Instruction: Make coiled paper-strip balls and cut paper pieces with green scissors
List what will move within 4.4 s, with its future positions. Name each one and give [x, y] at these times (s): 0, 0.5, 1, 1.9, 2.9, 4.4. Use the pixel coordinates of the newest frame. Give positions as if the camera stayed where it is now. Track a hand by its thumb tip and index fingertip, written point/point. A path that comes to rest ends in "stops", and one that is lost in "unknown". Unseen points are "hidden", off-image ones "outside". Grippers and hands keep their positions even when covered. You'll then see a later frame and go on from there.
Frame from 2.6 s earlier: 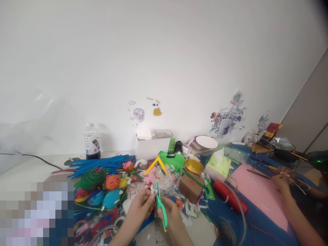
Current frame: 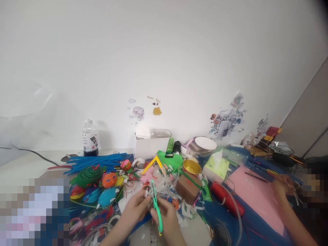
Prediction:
green scissors: [156, 206] [155, 209] [154, 211] [161, 199] [157, 208] [155, 211]
small printed paper piece: [149, 193] [147, 194] [145, 197] [152, 192] [148, 193] [142, 191]
left hand: [153, 195]/[148, 203] [155, 199]/[150, 206] [154, 205]/[150, 214] [149, 195]/[150, 188] [149, 201]/[146, 211] [142, 199]/[142, 196]
right hand: [148, 211]/[147, 203] [147, 215]/[146, 208] [147, 220]/[146, 213] [159, 198]/[156, 197] [149, 213]/[150, 213] [153, 218]/[148, 213]

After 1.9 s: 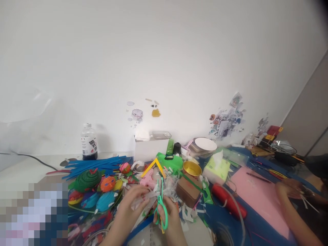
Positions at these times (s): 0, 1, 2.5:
green scissors: [161, 202] [157, 212] [154, 215]
small printed paper piece: [152, 195] [147, 196] [142, 195]
left hand: [149, 199]/[149, 191] [148, 204]/[145, 215] [141, 203]/[141, 200]
right hand: [158, 202]/[156, 201] [148, 218]/[149, 217] [152, 223]/[147, 217]

